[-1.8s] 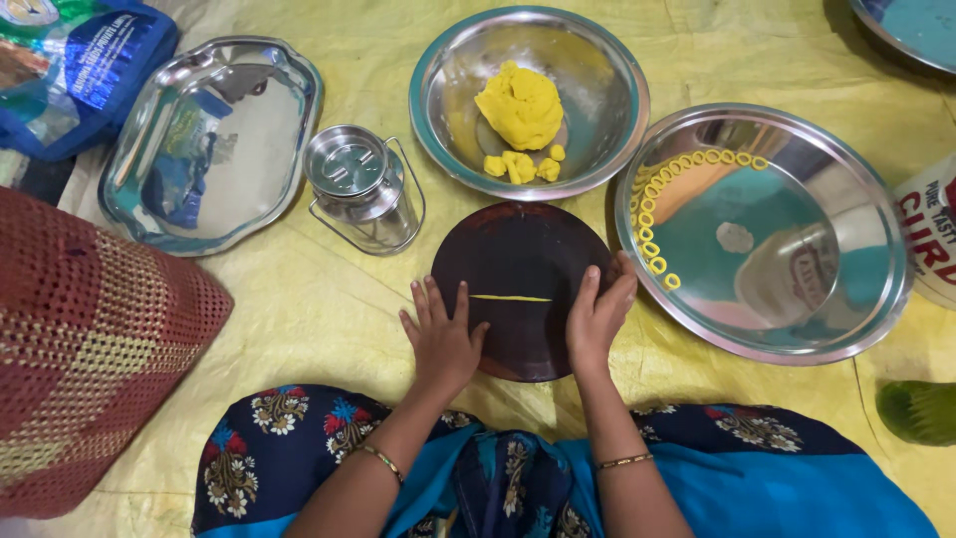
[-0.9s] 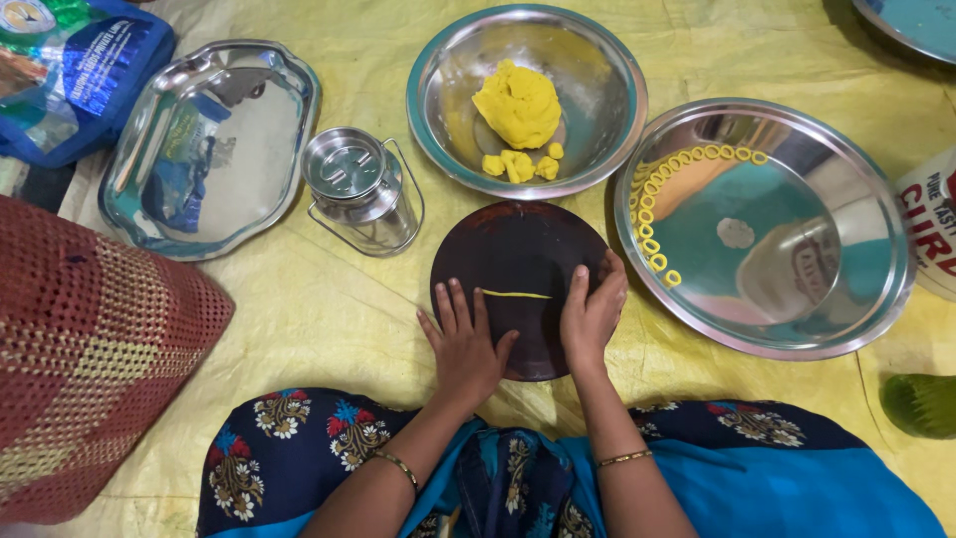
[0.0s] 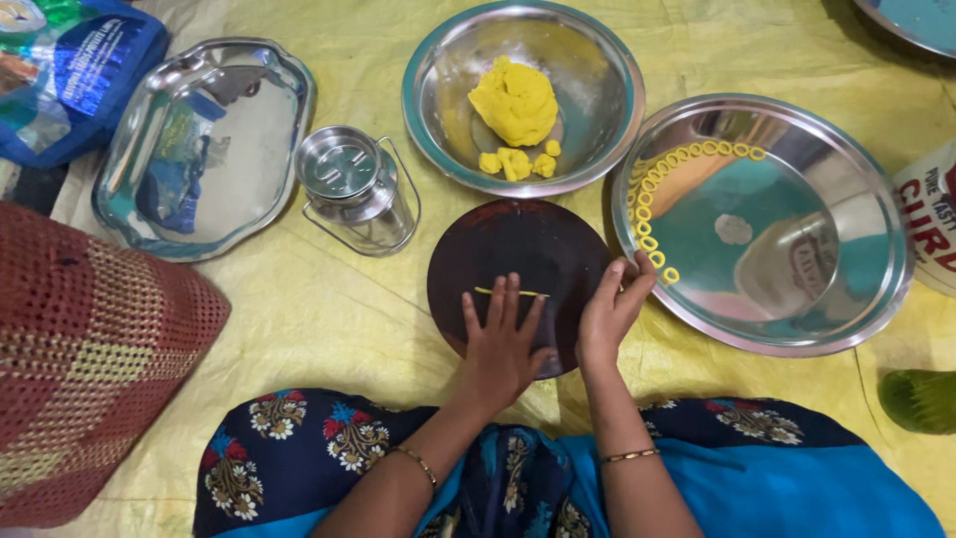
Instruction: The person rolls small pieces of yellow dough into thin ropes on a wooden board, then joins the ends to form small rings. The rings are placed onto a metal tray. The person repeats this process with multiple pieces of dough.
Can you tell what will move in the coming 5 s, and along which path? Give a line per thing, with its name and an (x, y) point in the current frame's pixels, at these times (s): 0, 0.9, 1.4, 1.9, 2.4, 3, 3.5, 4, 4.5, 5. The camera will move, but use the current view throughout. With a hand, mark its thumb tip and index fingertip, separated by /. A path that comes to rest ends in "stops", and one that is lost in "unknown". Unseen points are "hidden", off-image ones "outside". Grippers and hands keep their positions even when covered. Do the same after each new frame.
left hand: (551, 351)/(538, 294) (561, 352)/(540, 294) (557, 350)/(540, 299) (554, 344)/(537, 297) (549, 343)/(536, 291) (550, 333)/(527, 276) (549, 357)/(531, 297) (557, 325)/(530, 273) (562, 334)/(536, 281) (548, 365)/(530, 305)

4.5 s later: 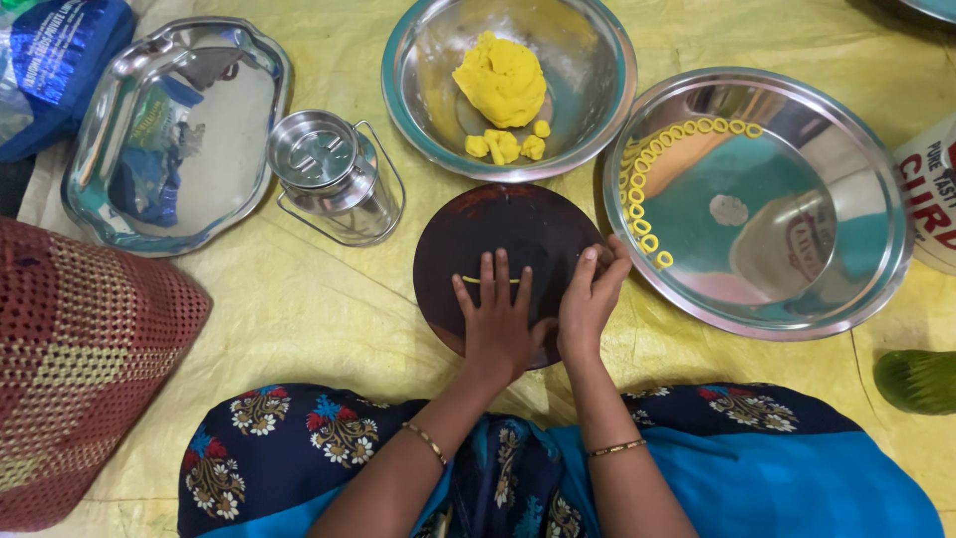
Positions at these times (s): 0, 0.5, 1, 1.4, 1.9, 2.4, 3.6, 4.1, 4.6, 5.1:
thin yellow dough rope: (493, 279) (500, 281) (499, 287) (499, 284) (494, 301) (496, 280) (495, 300) (475, 266) (476, 307) (494, 303)
left hand: (552, 322)/(525, 269) (538, 354)/(519, 293) (535, 346)/(512, 285) (500, 313)/(477, 260) (502, 356)/(470, 297) (523, 330)/(499, 269) (553, 351)/(518, 289) (568, 259)/(548, 204) (560, 350)/(551, 285) (549, 290)/(522, 229)
right hand: (591, 252)/(611, 237) (590, 253)/(610, 237) (591, 252)/(610, 236) (589, 252)/(610, 237) (587, 252)/(608, 237) (584, 253)/(603, 239) (591, 253)/(625, 233) (613, 256)/(644, 241) (609, 254)/(637, 238) (605, 253)/(633, 236)

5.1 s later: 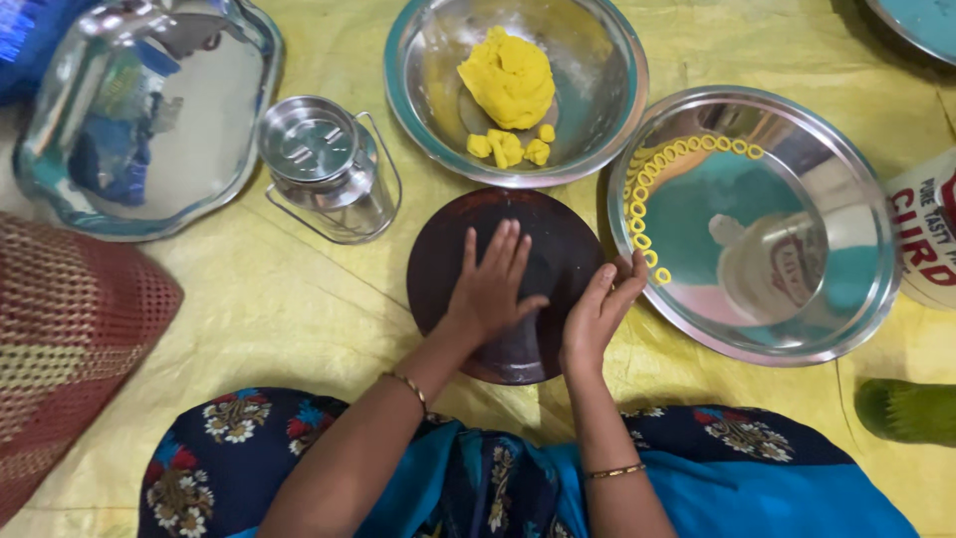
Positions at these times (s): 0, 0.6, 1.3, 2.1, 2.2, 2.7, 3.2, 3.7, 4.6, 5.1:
thin yellow dough rope: (488, 311) (511, 307) (460, 318) (467, 339) (467, 335) (466, 274) (488, 317) (507, 307) (501, 316) (491, 315)
left hand: (545, 300)/(522, 234) (516, 313)/(497, 246) (558, 347)/(545, 276) (559, 399)/(563, 328) (559, 384)/(560, 315) (575, 267)/(564, 208) (549, 352)/(539, 274) (503, 290)/(484, 230) (488, 317)/(467, 251) (465, 292)/(464, 270)
right hand: (610, 269)/(637, 252) (606, 268)/(630, 248) (647, 281)/(662, 256) (638, 277)/(650, 254) (639, 278)/(651, 254) (632, 272)/(644, 250) (640, 276)/(648, 255) (638, 278)/(649, 256) (624, 276)/(633, 258) (530, 313)/(532, 288)

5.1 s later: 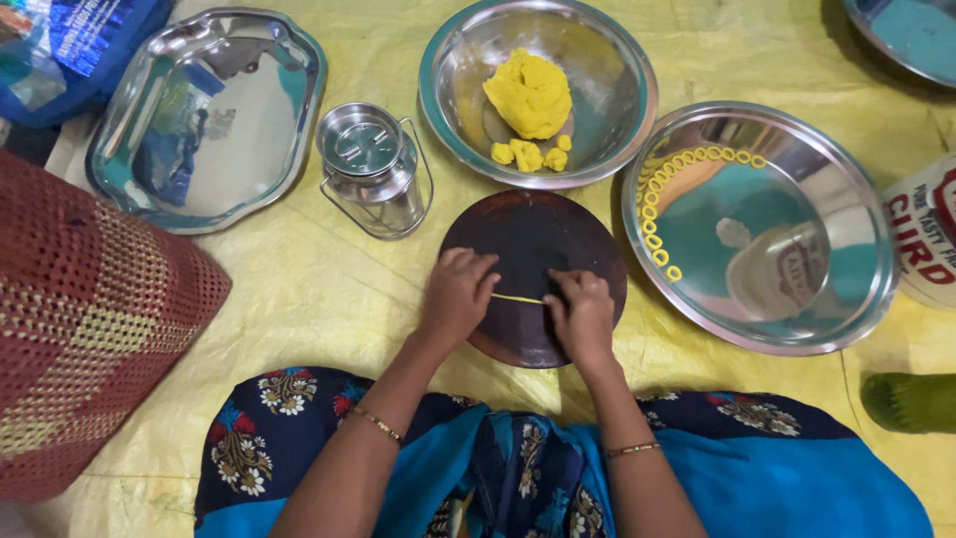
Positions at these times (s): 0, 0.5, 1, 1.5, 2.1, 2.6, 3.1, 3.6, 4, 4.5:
thin yellow dough rope: (517, 299) (512, 301) (529, 295) (536, 291) (520, 291) (516, 289) (528, 291) (535, 288) (512, 313) (510, 305)
left hand: (495, 277)/(493, 258) (480, 281)/(482, 265) (510, 301)/(508, 287) (518, 296)/(517, 296) (518, 278)/(519, 287) (516, 276)/(521, 296) (525, 283)/(526, 290) (528, 289)/(529, 288) (524, 299)/(524, 310) (518, 286)/(519, 300)
right hand: (552, 298)/(554, 275) (551, 305)/(551, 301) (557, 291)/(557, 283) (558, 289)/(559, 280) (537, 301)/(536, 286) (542, 292)/(540, 282) (534, 299)/(539, 269) (536, 295)/(551, 264) (532, 308)/(541, 273) (540, 293)/(529, 279)

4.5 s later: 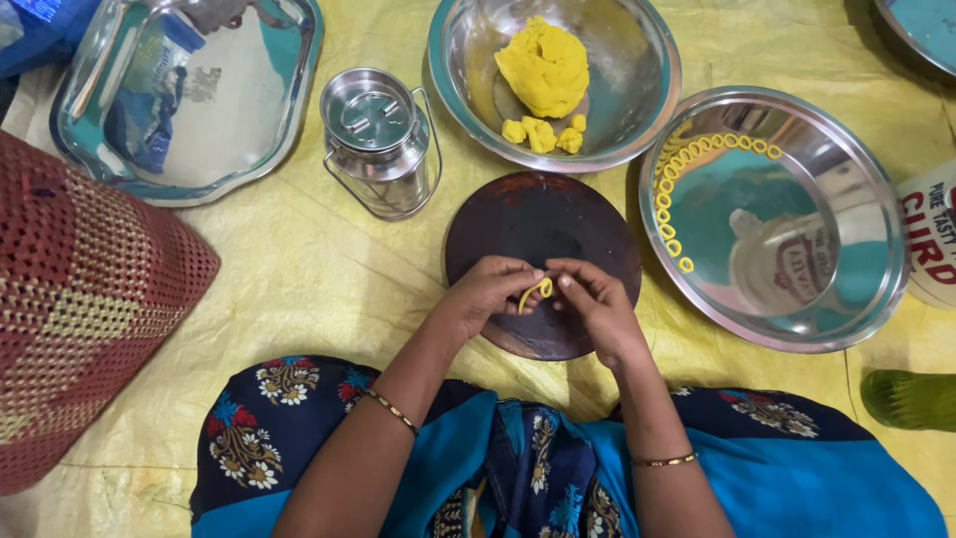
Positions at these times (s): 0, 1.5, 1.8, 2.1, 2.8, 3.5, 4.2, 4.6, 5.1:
small yellow dough ring: (547, 287) (552, 279) (547, 282) (541, 289) (544, 281) (537, 276) (532, 265) (527, 272) (524, 278)
left hand: (539, 273)/(538, 288) (525, 275)/(518, 259) (545, 269)/(553, 271) (542, 285)/(545, 280) (546, 278)/(544, 283) (536, 262)/(537, 279) (526, 269)/(529, 268) (525, 281)/(523, 277) (524, 288)/(524, 282)
right hand: (561, 282)/(549, 266) (553, 281)/(554, 261) (552, 284)/(554, 256) (548, 292)/(548, 259) (552, 287)/(554, 256) (562, 277)/(564, 254) (563, 275)/(560, 260) (561, 286)/(556, 271) (560, 290)/(554, 277)

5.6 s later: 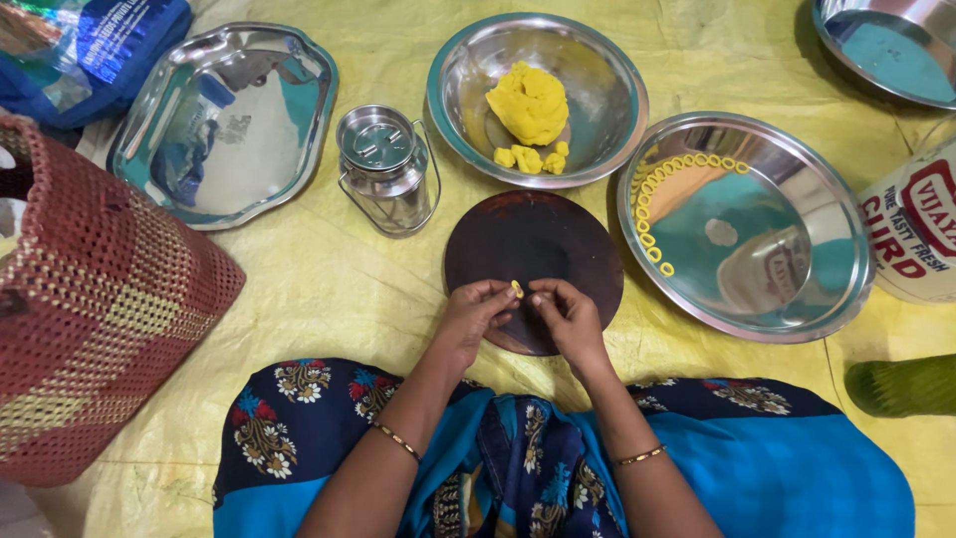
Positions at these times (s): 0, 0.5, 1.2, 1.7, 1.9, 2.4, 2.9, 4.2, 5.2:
small yellow dough ring: (517, 288) (512, 283) (529, 294) (599, 261) (674, 245) (677, 286) (670, 289) (671, 276) (671, 276)
left hand: (513, 292)/(515, 291) (516, 294)/(513, 289) (526, 299)/(524, 294) (518, 295)/(517, 283) (516, 291)/(515, 282) (515, 291)/(515, 284) (512, 291)/(514, 286) (499, 284)/(499, 282) (493, 295)/(491, 276)
right hand: (536, 299)/(532, 288) (535, 297)/(530, 287) (547, 291)/(529, 287) (609, 263)/(606, 254) (680, 247)/(680, 243) (681, 285)/(681, 280) (681, 285)/(675, 277) (522, 287)/(517, 272) (535, 290)/(531, 270)

